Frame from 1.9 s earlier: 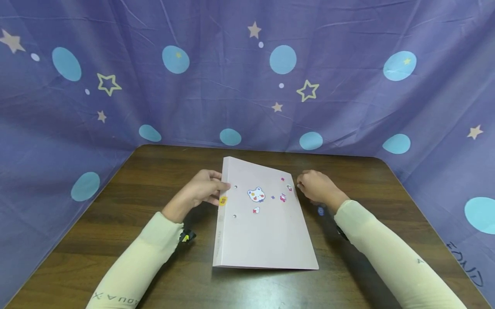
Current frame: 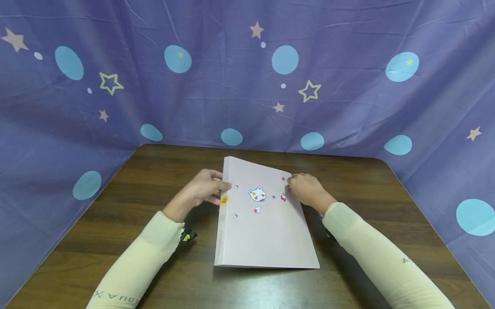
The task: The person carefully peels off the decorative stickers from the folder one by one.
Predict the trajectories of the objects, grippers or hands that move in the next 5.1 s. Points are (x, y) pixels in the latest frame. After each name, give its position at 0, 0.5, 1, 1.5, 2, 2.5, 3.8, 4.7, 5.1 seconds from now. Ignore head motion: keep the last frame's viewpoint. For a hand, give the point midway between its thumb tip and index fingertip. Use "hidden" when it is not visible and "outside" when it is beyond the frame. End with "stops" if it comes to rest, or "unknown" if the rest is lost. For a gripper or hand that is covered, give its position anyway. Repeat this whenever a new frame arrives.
small white and purple character sticker: (288, 188) (290, 185) (293, 179) (308, 178) (315, 186) (315, 189) hidden hidden hidden
right hand: (287, 188) (288, 187) (291, 181) (306, 181) (313, 188) (314, 189) (280, 178) (277, 181) (277, 181)

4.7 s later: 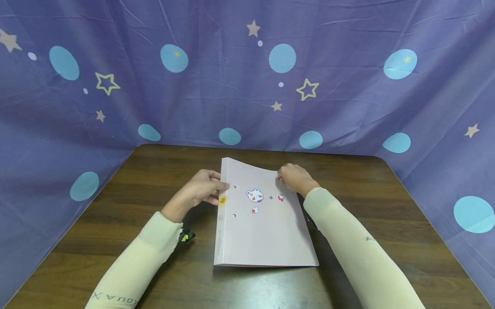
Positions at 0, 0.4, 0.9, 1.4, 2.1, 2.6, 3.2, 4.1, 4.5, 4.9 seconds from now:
small round magenta sticker: (279, 179) hidden hidden hidden (283, 174) (291, 173) hidden hidden hidden hidden
right hand: (275, 180) (275, 180) (275, 178) (276, 178) (280, 177) (289, 174) (304, 182) (302, 182) (288, 185) (281, 194)

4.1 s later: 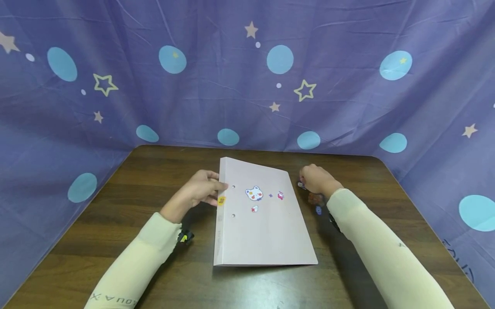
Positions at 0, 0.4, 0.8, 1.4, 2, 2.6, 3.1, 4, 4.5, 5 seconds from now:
pink and white kitty sticker: (280, 196) (280, 196) (280, 196) (278, 197) (278, 197) (276, 196) (279, 193) (281, 191) (283, 188) (297, 182)
right hand: (300, 183) (286, 186) (280, 195) (275, 199) (275, 199) (275, 197) (275, 193) (278, 189) (281, 186) (294, 181)

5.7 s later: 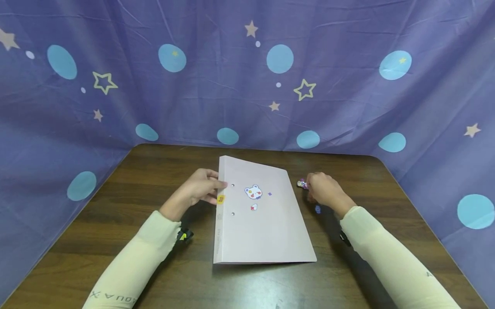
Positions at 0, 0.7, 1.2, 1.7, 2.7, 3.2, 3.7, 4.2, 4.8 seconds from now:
right hand: (306, 188) (287, 186) (270, 193) (264, 195) stops

